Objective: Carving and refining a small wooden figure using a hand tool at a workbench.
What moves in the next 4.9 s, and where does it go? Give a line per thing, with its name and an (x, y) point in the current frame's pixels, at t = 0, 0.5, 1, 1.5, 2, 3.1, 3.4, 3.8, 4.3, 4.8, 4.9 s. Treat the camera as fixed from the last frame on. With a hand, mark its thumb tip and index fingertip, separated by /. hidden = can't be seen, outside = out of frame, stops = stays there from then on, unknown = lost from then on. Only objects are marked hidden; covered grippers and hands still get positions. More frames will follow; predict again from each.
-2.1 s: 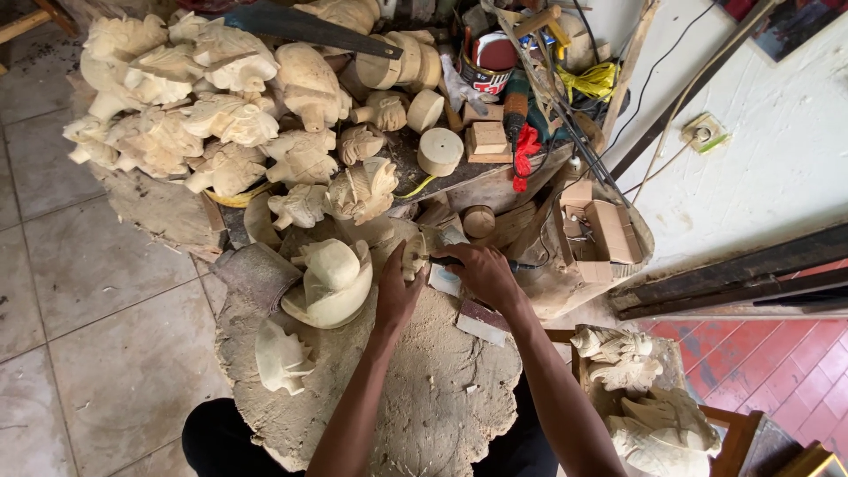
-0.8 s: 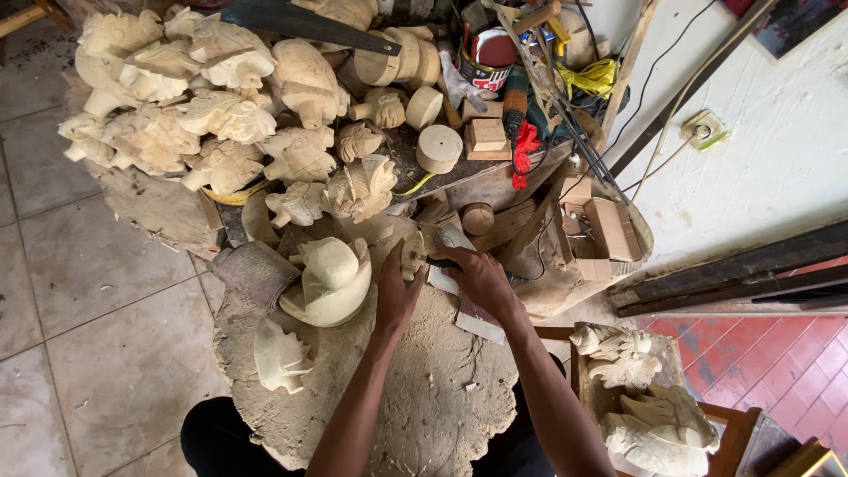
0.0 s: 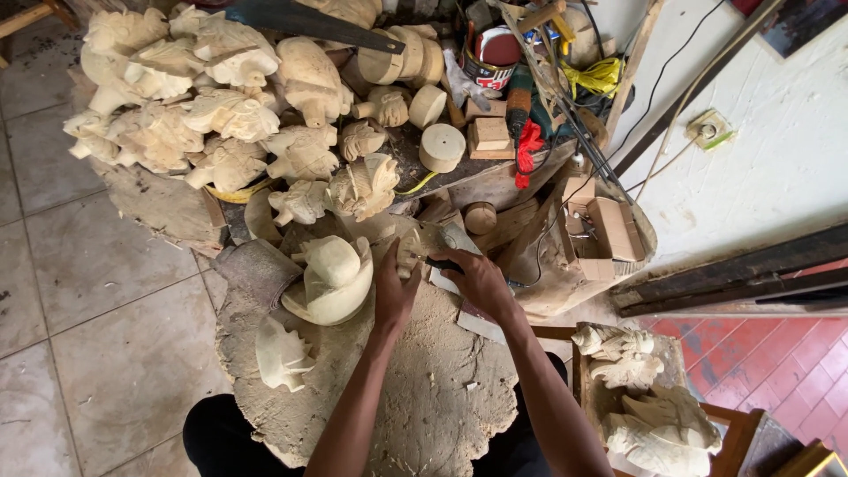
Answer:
left hand: (422, 265)/(399, 239) (422, 268)/(400, 241) (424, 273)/(406, 244) (428, 275)/(411, 244) (425, 273)/(406, 243) (426, 274)/(408, 243) (426, 273)/(406, 244) (424, 267)/(405, 231) (423, 274)/(409, 233) (428, 278)/(419, 236) (428, 278)/(419, 236)

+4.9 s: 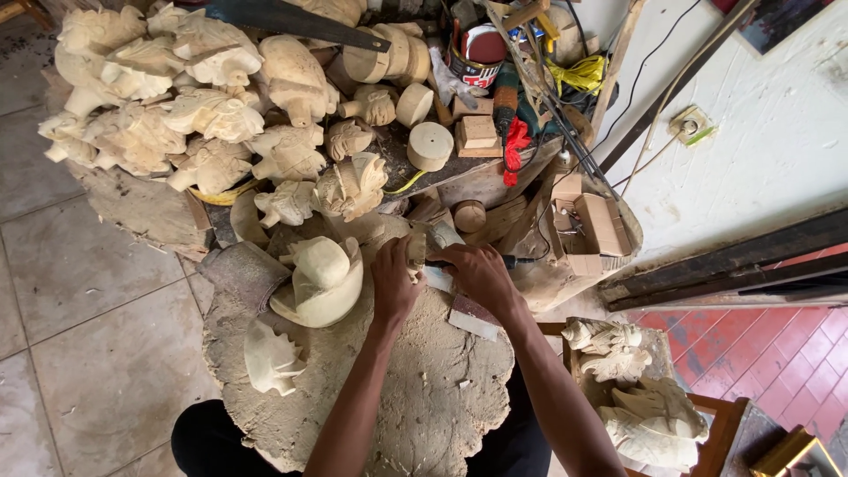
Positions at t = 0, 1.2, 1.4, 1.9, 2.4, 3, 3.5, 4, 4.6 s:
black corded rotary carving tool: (441, 264) (444, 261) (444, 257) (441, 258) (440, 267) (439, 271) (438, 267) (439, 268) (443, 241)
left hand: (420, 277)/(410, 235) (415, 276)/(400, 235) stops
right hand: (446, 270)/(435, 261) (439, 269)/(434, 256) (442, 265)/(429, 251) (436, 264)/(423, 249) (434, 273)/(424, 258) (432, 275)/(422, 264) (434, 273)/(421, 263) (434, 273)/(421, 262) (442, 249)/(439, 236)

